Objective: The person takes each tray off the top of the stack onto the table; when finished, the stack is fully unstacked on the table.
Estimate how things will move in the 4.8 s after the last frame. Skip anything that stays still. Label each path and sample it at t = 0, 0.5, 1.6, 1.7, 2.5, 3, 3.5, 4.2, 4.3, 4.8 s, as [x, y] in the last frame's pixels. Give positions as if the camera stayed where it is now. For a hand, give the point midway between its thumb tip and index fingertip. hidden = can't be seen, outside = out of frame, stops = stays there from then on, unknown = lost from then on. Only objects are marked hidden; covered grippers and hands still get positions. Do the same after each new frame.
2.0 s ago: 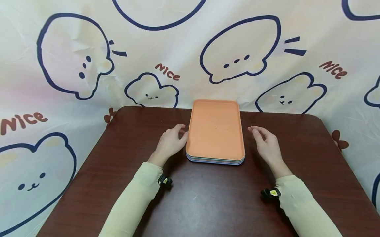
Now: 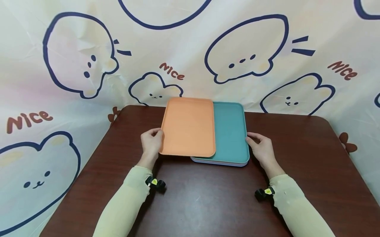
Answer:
orange tray: [189, 126] [168, 124] [143, 128] [143, 129] stops
teal tray: [229, 132] [229, 132] [229, 132] [229, 132] [229, 132] [229, 132] [229, 132] [229, 132] [221, 131] [220, 131]
left hand: [158, 130] [137, 130] [112, 132] [112, 132] [112, 131] [131, 124] [169, 129] [190, 134] stops

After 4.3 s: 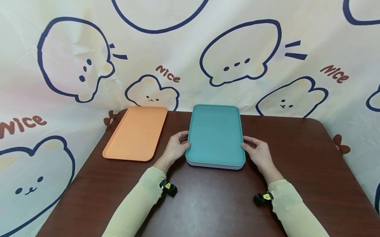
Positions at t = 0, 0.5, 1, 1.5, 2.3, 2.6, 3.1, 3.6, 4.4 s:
teal tray: [216, 134] [214, 133] [202, 133] [193, 132] [183, 132] [183, 131] [188, 132] [203, 131] [230, 134]
blue tray: hidden hidden [200, 167] [189, 166] [180, 165] hidden hidden hidden hidden
left hand: [186, 137] [184, 137] [173, 136] [163, 135] [154, 134] stops
right hand: [238, 140] [237, 140] [225, 139] [215, 138] [204, 138] [203, 137] [210, 136] [226, 134] [253, 138]

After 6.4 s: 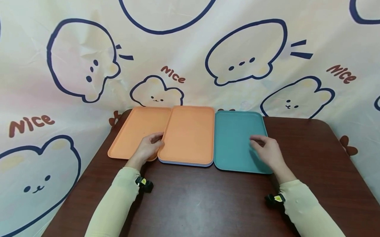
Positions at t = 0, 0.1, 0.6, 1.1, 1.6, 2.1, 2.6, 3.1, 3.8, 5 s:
orange tray: [189, 134] [189, 134] [189, 134] [189, 134] [189, 134] [189, 133] [200, 132] [216, 132] [248, 135] [301, 142]
right hand: [247, 138] [241, 138] [222, 137] [211, 137] [209, 138] [210, 137] [221, 132] [240, 132] [273, 138] [333, 147]

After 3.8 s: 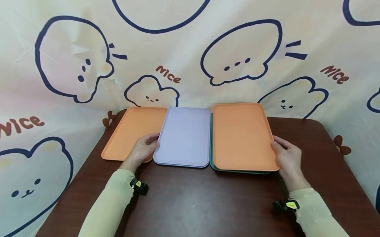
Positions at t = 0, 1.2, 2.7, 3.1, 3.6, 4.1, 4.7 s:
orange tray: [243, 136] [296, 142] [293, 145] stops
right hand: [269, 138] [326, 147] [319, 143] [283, 134] [245, 131] [221, 134] [207, 136]

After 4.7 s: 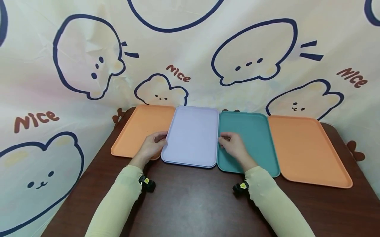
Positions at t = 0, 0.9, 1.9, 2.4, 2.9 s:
lavender tray: [192, 134] [192, 134] [221, 133] [228, 150] [223, 176]
right hand: [216, 136] [213, 137] [244, 132] [250, 138] [243, 151]

